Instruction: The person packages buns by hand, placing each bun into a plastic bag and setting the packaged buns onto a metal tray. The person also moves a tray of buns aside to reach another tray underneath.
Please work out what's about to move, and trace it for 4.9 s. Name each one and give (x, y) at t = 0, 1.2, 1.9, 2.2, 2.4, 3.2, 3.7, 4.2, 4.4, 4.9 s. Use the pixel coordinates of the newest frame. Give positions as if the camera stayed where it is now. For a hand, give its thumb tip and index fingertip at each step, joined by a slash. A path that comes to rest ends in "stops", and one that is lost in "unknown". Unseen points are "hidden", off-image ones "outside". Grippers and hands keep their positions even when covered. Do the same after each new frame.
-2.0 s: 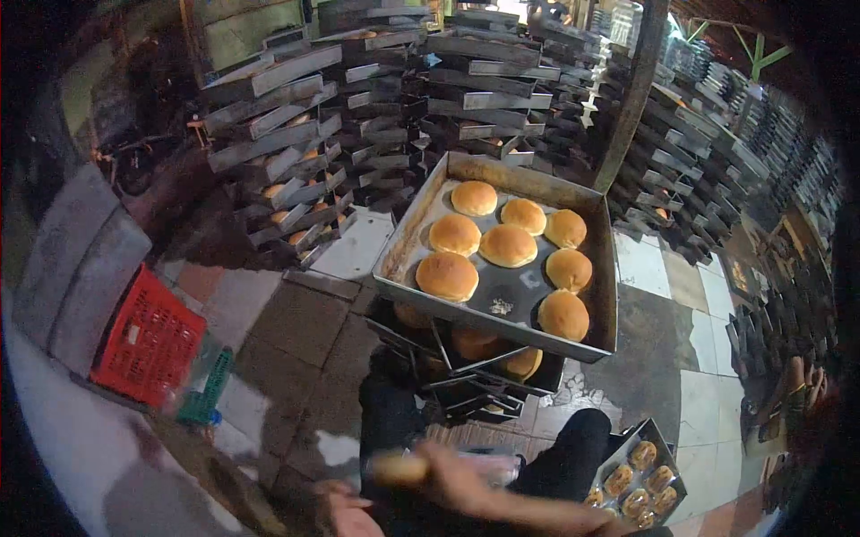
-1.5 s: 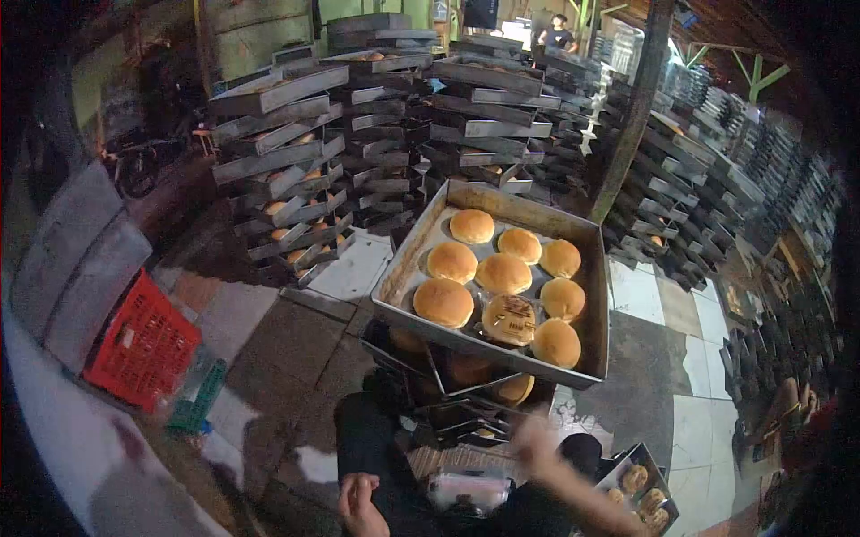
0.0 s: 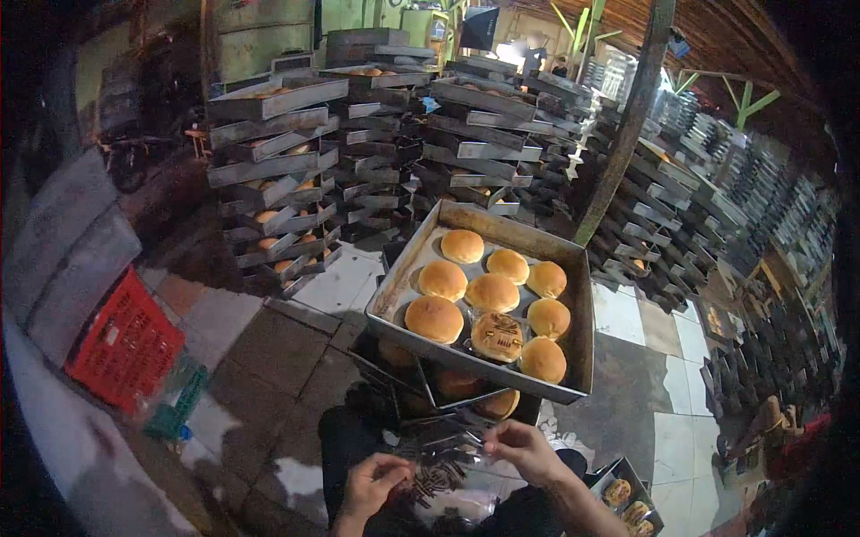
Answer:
round golden bun: (543, 360) (547, 361) (436, 459) (441, 452) (409, 445) (394, 447) (343, 437) (370, 460) (371, 462) (376, 468)
clear printed plastic bag: (441, 466) (442, 413) (417, 437) (421, 450) (407, 448) (400, 454) (348, 442) (369, 462) (374, 467) (379, 473)
left hand: (408, 468)/(408, 464) (410, 453)/(418, 454) (391, 436)/(407, 407) (373, 447)/(399, 413) (350, 435)/(401, 414) (349, 429)/(382, 416) (313, 435)/(342, 420) (324, 446)/(354, 425) (327, 452)/(353, 431) (337, 455)/(353, 431)
right hand: (488, 443)/(486, 439) (553, 330)/(547, 329) (460, 499)/(492, 443) (478, 536)/(507, 454) (425, 518)/(421, 486) (442, 496)/(438, 481) (462, 504)/(450, 474) (428, 516)/(422, 497) (433, 513)/(431, 510) (439, 517)/(435, 503)

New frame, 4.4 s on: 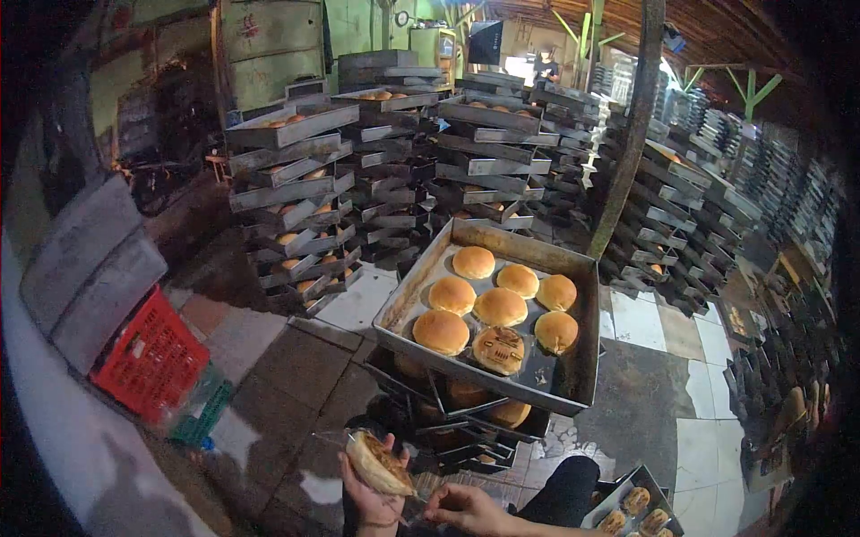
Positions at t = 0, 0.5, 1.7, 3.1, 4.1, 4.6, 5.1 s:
round golden bun: (379, 462) (383, 468) (400, 505) (551, 353) (549, 372) stops
clear printed plastic bag: (382, 467) (387, 474) (399, 503) (551, 348) (549, 372) stops
clear printed plastic bag: hidden hidden hidden hidden (468, 494) (468, 513) (468, 440)
left hand: (337, 451)/(363, 433) (346, 454)/(362, 432) (381, 482)/(380, 484) (323, 493)/(335, 493) (456, 497)/(457, 490) (452, 506)/(456, 491) (447, 468)/(445, 464)
right hand: (433, 511)/(431, 508) (441, 516)/(437, 502) (420, 489)/(419, 491) (578, 338)/(582, 323) (466, 519)/(465, 502) (485, 496)/(479, 490) (516, 445)/(514, 441)

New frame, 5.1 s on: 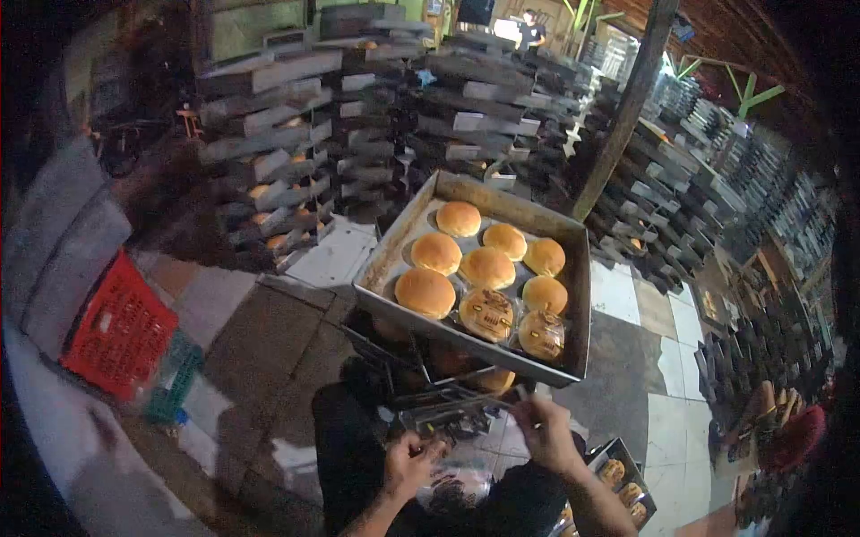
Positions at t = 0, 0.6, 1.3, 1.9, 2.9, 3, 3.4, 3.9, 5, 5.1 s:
round golden bun: (544, 295) (544, 293) (505, 428) (423, 437) (340, 431) (349, 429) (328, 410) (363, 426) (384, 501) (387, 511)
clear printed plastic bag: (457, 413) (423, 403) (440, 415) (414, 413) (353, 443) (351, 439) (329, 414) (366, 432) (385, 498) (386, 506)
left hand: (433, 442)/(431, 438) (400, 419)/(408, 423) (399, 426)/(376, 407) (423, 433)/(396, 384) (309, 425)/(329, 384) (317, 427)/(336, 383) (322, 414)/(338, 377) (342, 416)/(365, 390) (374, 493)/(370, 485) (370, 490)/(364, 482)
right hand: (511, 421)/(508, 416) (535, 272)/(548, 268) (513, 429)/(518, 413) (434, 529)/(423, 460) (423, 496)/(420, 485) (424, 488)/(423, 475) (455, 505)/(451, 491) (461, 509)/(453, 492) (417, 474)/(421, 481) (419, 476)/(426, 480)

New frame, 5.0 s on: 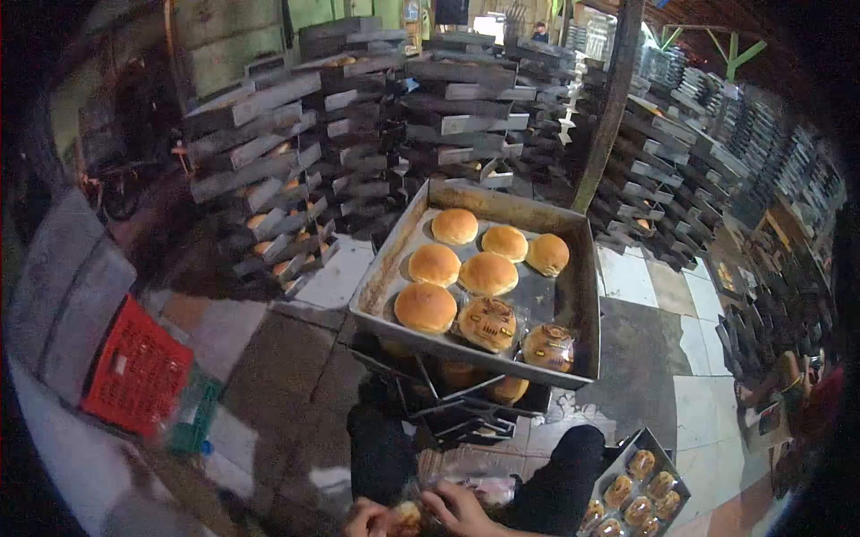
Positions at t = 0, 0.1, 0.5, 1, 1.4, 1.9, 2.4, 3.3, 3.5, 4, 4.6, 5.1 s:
round golden bun: (404, 518) (408, 528) (384, 491) (537, 279) (541, 292) stops
clear printed plastic bag: (406, 514) (408, 522) (384, 491) (538, 276) (541, 292) stops
round golden bun: (547, 254) (547, 254) (547, 254) (547, 254) (547, 254) (547, 254) (547, 254) (547, 254) (547, 254) (546, 251) (537, 242) (568, 269)
clear printed plastic bag: hidden hidden hidden hidden (445, 476) (491, 436) (516, 424) (493, 412) (468, 399) (519, 247) (509, 269) (534, 269)
left hand: (388, 513)/(384, 505) (383, 510)/(378, 502) (352, 497)/(349, 501) (320, 496)/(331, 490) (415, 465)/(417, 462) (457, 480)/(456, 472) (474, 476)/(477, 468) (447, 442)/(457, 423) (437, 419)/(433, 418) (425, 412)/(436, 412) (465, 418)/(480, 415) (476, 426)/(490, 423)
right hand: (428, 493)/(434, 498) (429, 495)/(437, 498) (430, 490)/(435, 484) (592, 286)/(600, 270) (468, 476)/(463, 451) (520, 419)/(514, 419) (548, 400)/(541, 395) (552, 370)/(549, 368) (536, 334)/(534, 327) (553, 225)/(550, 227) (536, 234)/(535, 233) (580, 251)/(573, 253)

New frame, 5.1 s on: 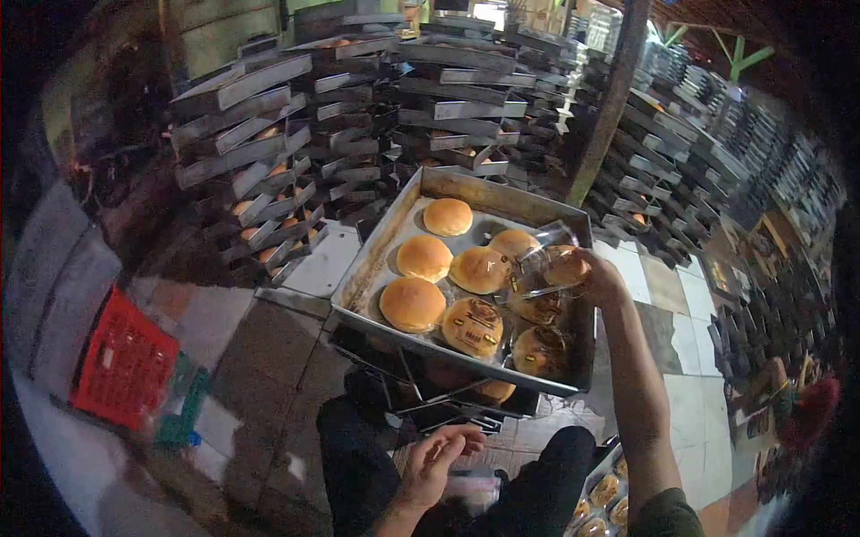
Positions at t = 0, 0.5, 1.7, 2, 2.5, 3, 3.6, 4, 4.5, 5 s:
round golden bun: (563, 267) (637, 353) (516, 474) (510, 496) (497, 477) (514, 483) (467, 481) (458, 483) (433, 486) (439, 476)
clear printed plastic bag: (527, 266) (622, 371) (426, 492) (421, 492) (401, 483) (418, 480) (403, 459) (405, 440) (415, 431) (392, 427)
left hand: (459, 435)/(475, 431) (537, 459)/(539, 431) (374, 475)/(373, 474) (369, 467)/(367, 464) (341, 449)/(343, 446) (357, 447)/(358, 447) (334, 446)/(324, 432) (393, 463)/(416, 423) (378, 471)/(427, 413) (397, 485)/(423, 405)
right hand: (576, 249)/(569, 251) (668, 351)/(655, 349) (546, 483)/(514, 439) (543, 495)/(503, 463) (536, 462)/(489, 446) (554, 472)/(518, 448) (470, 491)/(467, 462) (464, 522)/(456, 477) outside/(423, 496) (455, 513)/(448, 470)

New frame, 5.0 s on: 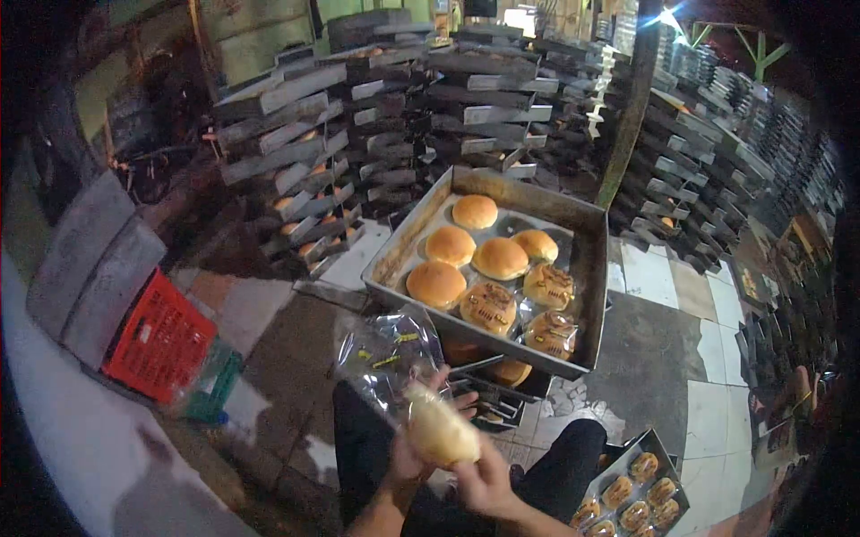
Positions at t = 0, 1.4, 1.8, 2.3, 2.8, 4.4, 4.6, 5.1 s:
round golden bun: (439, 430) (395, 413) (409, 413) (404, 415) (368, 404) (392, 470) (434, 424) (572, 229)
clear printed plastic bag: (399, 372) (401, 419) (419, 426) (415, 427) (376, 409) (392, 470) (434, 424) (572, 229)
left hand: (394, 417)/(429, 358) (354, 392)/(380, 387) (365, 383)/(383, 371) (364, 386)/(386, 379) (324, 384)/(347, 384) (351, 474)/(354, 482) (332, 475)/(345, 477) (336, 457)/(344, 450)
right hand: (448, 463)/(447, 421) (433, 515)/(424, 509) (457, 472)/(463, 464) (457, 471)/(455, 458) (480, 526)/(485, 523) (419, 479)/(420, 466) (390, 495)/(385, 467) (586, 382)/(589, 383)

